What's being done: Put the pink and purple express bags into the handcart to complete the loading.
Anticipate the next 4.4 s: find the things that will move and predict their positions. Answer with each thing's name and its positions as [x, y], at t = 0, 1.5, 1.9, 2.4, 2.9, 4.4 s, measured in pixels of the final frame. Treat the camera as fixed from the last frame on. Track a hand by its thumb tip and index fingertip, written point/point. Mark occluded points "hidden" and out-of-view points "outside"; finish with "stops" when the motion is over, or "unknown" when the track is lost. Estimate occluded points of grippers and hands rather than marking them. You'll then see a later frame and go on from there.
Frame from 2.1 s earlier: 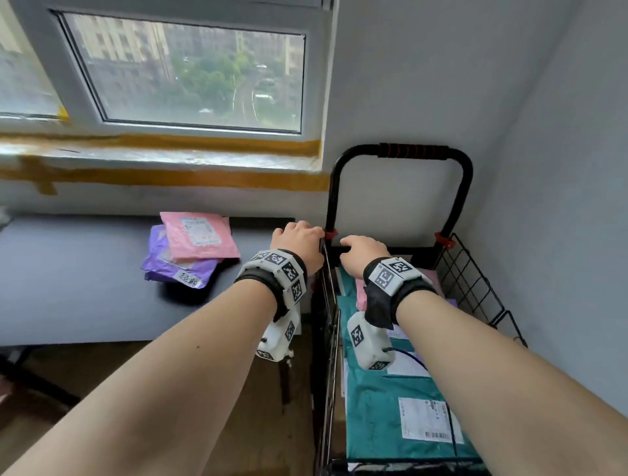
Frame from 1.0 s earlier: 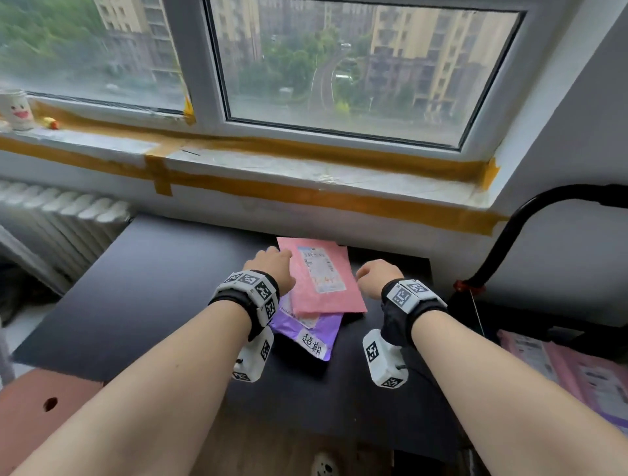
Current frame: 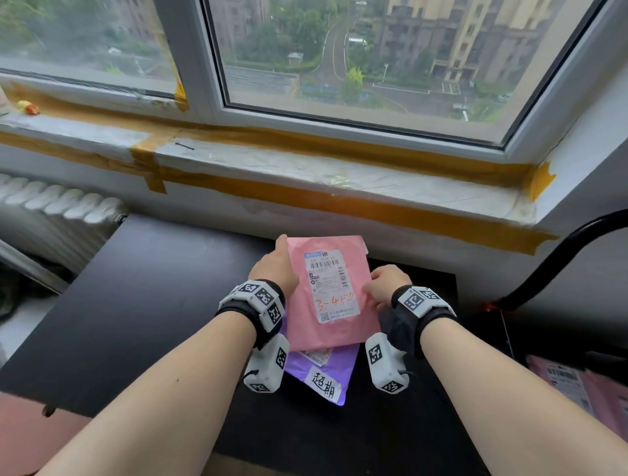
pink express bag marked 3-4520: [330, 292] outside outside outside outside outside
left hand: [288, 273]/[282, 234] [540, 461]/[546, 430] outside outside outside outside
right hand: [369, 289]/[363, 291] outside outside outside outside outside

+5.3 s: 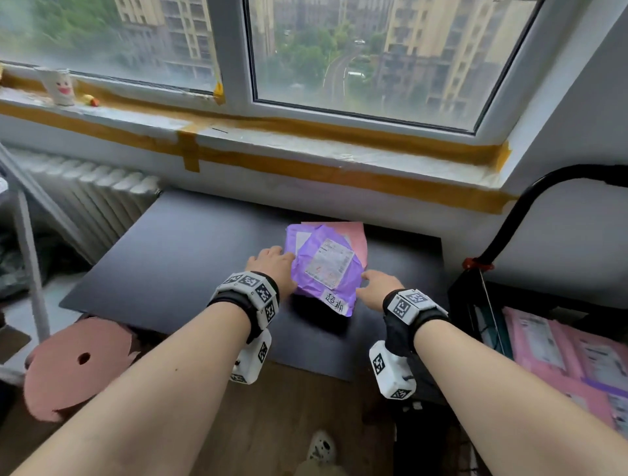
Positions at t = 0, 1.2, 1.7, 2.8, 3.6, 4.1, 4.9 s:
purple express bag with handwritten sticker: [329, 268] [321, 239] [309, 247] [542, 365] outside outside outside
left hand: [294, 280]/[292, 256] [301, 213]/[315, 183] [283, 214]/[295, 210] [510, 313]/[499, 318] outside outside outside/[623, 391]
right hand: [361, 289]/[363, 279] [346, 234]/[350, 210] [345, 241]/[354, 242] [600, 373]/[606, 368] outside outside outside

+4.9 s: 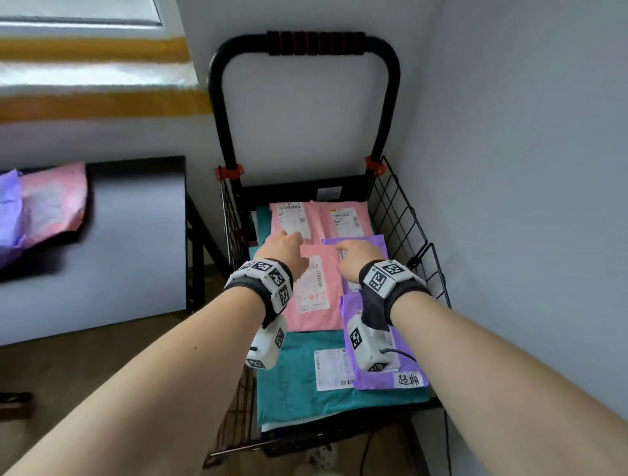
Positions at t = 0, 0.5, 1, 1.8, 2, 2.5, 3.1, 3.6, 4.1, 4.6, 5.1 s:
thick purple express bag: [8, 216] [8, 216] [8, 216] outside outside outside outside outside [5, 212] [216, 301] [300, 303]
left hand: [304, 256]/[300, 239] [123, 238]/[130, 206] outside outside outside outside outside outside outside [193, 289]/[188, 243] [281, 272]/[270, 242]
right hand: [345, 263]/[334, 247] [179, 234]/[179, 204] outside [9, 205]/[5, 203] outside outside outside outside [41, 188]/[32, 202] [231, 295]/[261, 278] [313, 298]/[332, 290]

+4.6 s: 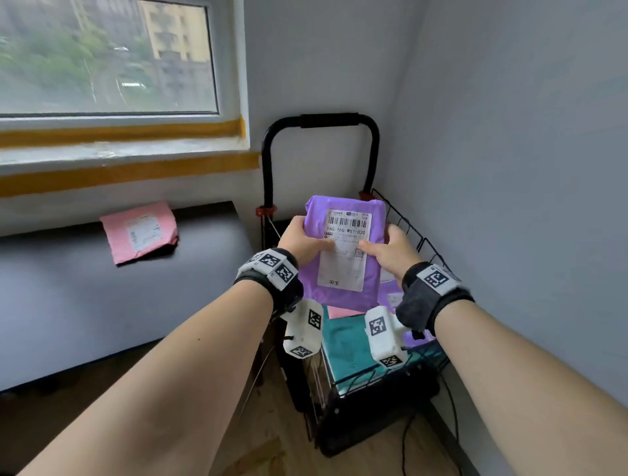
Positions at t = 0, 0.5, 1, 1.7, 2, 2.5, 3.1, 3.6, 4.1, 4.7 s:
thick purple express bag: [343, 252] [371, 268] [365, 302] [369, 319] [373, 315] [373, 316] [368, 327] stops
left hand: [334, 243]/[316, 225] [353, 251]/[337, 237] [347, 293]/[333, 287] [352, 308]/[334, 309] [355, 294]/[337, 299] [354, 297]/[337, 299] [343, 314]/[334, 310] [352, 288]/[337, 295] [337, 247]/[325, 244] [250, 213]/[238, 193]
right hand: [356, 243]/[365, 236] [376, 265]/[384, 261] [372, 300]/[378, 294] [365, 303]/[379, 301] [366, 291]/[374, 285] [369, 289]/[369, 284] [369, 304]/[368, 293] [364, 282]/[364, 283] [364, 244]/[352, 243] [276, 214]/[271, 203]

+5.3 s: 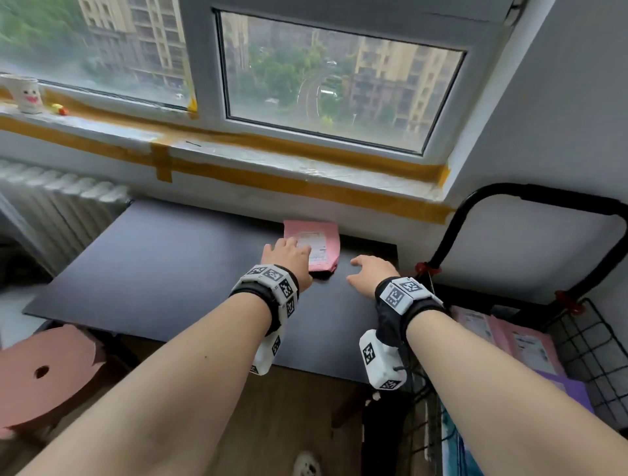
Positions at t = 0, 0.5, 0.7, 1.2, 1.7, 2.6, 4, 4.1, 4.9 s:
pink express bag with crumpled corner: [313, 245] [313, 245] [312, 249] [308, 248] [332, 263] [519, 345] [499, 404] [493, 404] [503, 408]
left hand: [308, 271]/[307, 249] [298, 246]/[295, 234] [300, 246]/[289, 236] [285, 233]/[287, 224] [305, 244]/[311, 244] [492, 330]/[508, 305] [506, 400]/[447, 360] [500, 400]/[440, 363] [502, 399]/[455, 353]
right hand: [350, 276]/[349, 262] [338, 249]/[341, 250] [333, 245]/[338, 249] [333, 240]/[331, 238] [345, 270]/[351, 268] [581, 397]/[564, 388] [568, 438]/[590, 426] [580, 440]/[602, 432] [570, 433]/[574, 428]

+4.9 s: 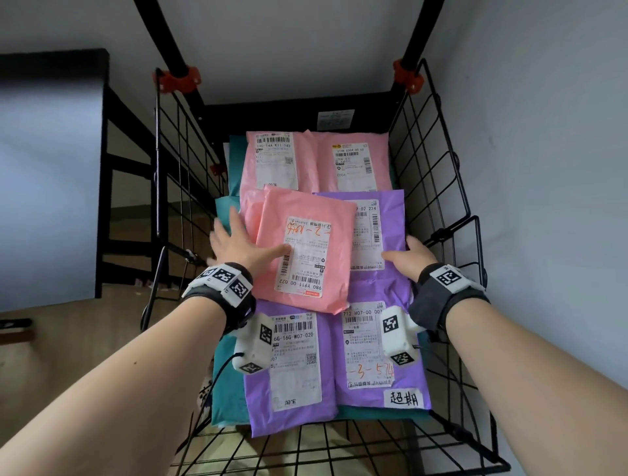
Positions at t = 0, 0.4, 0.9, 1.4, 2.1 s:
left hand: [288, 247]/[231, 206] [299, 259]/[288, 191] [274, 189]/[264, 177] [263, 190]/[250, 179] [290, 230]/[282, 178]
right hand: [379, 254]/[395, 243] [369, 224]/[394, 202] [367, 193]/[376, 171] [349, 178]/[353, 153] [337, 199]/[336, 179]

